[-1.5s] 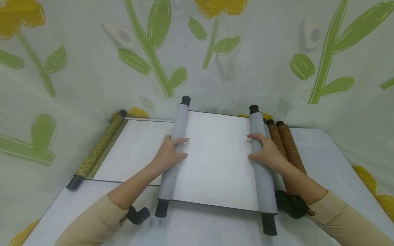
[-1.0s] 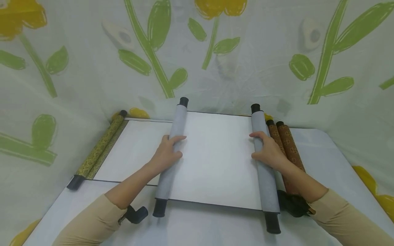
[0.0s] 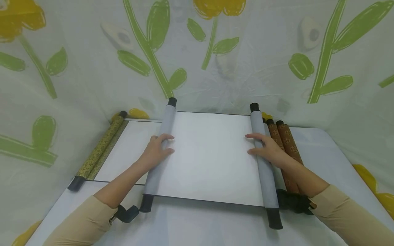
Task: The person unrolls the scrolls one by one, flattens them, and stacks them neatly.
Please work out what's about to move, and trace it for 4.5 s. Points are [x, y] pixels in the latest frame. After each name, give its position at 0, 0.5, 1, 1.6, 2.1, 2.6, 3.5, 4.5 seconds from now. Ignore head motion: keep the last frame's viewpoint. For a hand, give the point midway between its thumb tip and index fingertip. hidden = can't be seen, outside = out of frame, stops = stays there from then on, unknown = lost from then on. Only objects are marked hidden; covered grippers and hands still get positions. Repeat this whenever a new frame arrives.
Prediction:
grey scroll with black end caps: [211, 156] [209, 154] [209, 154] [210, 153] [208, 152] [207, 152] [204, 153] [195, 149]
left hand: [170, 144] [163, 142] [164, 143] [156, 140] [156, 138] [151, 137] [143, 138] [128, 134]
right hand: [246, 144] [251, 142] [251, 143] [256, 140] [254, 140] [258, 138] [260, 137] [258, 132]

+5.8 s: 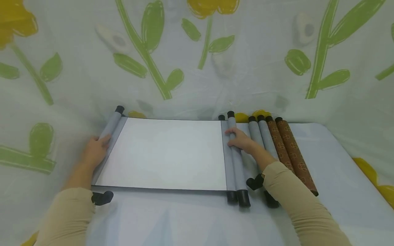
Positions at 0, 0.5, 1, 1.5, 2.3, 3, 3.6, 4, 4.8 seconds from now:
left hand: [106, 140] [111, 146] [110, 148] [115, 143] [133, 133] [161, 130] [192, 136] [210, 136] [247, 145]
right hand: [226, 139] [229, 141] [231, 141] [233, 135] [237, 135] [255, 134] [266, 139] [268, 144] [266, 150]

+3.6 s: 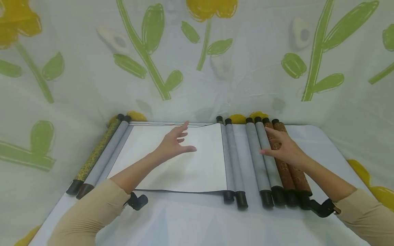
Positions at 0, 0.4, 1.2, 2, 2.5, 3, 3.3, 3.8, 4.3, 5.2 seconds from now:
grey scroll with black end caps: [263, 159] [263, 159] [263, 159] [263, 159] [259, 158] [258, 160] [260, 162] [261, 163] [251, 164] [232, 165]
left hand: [191, 136] [209, 136] [245, 146] [265, 159] [264, 160] [265, 161] [267, 161] [270, 165] [261, 166] [238, 164]
right hand: [263, 139] [265, 145] [263, 150] [262, 151] [260, 151] [258, 155] [260, 156] [260, 155] [247, 153] [230, 155]

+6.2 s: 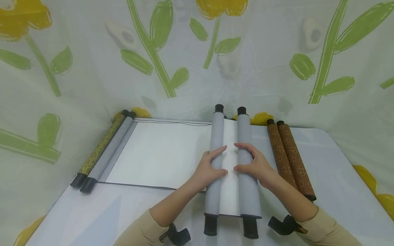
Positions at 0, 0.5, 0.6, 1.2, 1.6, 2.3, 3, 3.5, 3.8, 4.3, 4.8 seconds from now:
grey scroll with black end caps: [230, 165] [230, 167] [229, 166] [229, 167] [228, 168] [224, 168] [222, 168] [221, 169] [220, 169] stops
left hand: [226, 159] [220, 160] [220, 161] [211, 161] [211, 161] [201, 161] [193, 158] [190, 160] [185, 159] [183, 159] [173, 156]
right hand: [234, 157] [239, 156] [237, 157] [245, 158] [243, 158] [248, 157] [250, 156] [251, 158] [253, 157] [255, 156] [260, 156]

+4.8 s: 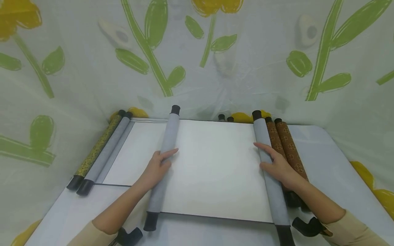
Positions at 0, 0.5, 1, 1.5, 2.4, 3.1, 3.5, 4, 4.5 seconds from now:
left hand: [171, 156] [170, 156] [164, 160] [162, 158] [155, 153] [151, 150] [151, 152] [144, 151] [142, 152]
right hand: [257, 154] [255, 155] [260, 154] [264, 154] [266, 149] [268, 149] [268, 149] stops

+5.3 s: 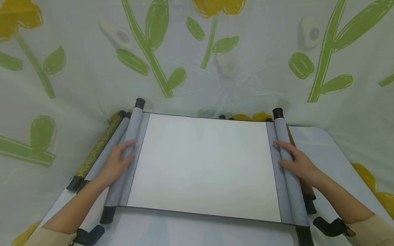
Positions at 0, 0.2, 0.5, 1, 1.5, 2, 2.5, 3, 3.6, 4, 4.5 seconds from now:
grey scroll with black end caps: [206, 164] [203, 160] [194, 154] [185, 152] [181, 155] stops
left hand: [132, 148] [129, 144] [123, 136] [121, 135] [120, 140] [123, 143] [123, 146] [133, 140] [147, 137] [164, 141] [194, 142]
right hand: [276, 151] [272, 149] [261, 142] [248, 141] [239, 143] [240, 146] [241, 147] [245, 145] [260, 143] [272, 143] [292, 147]

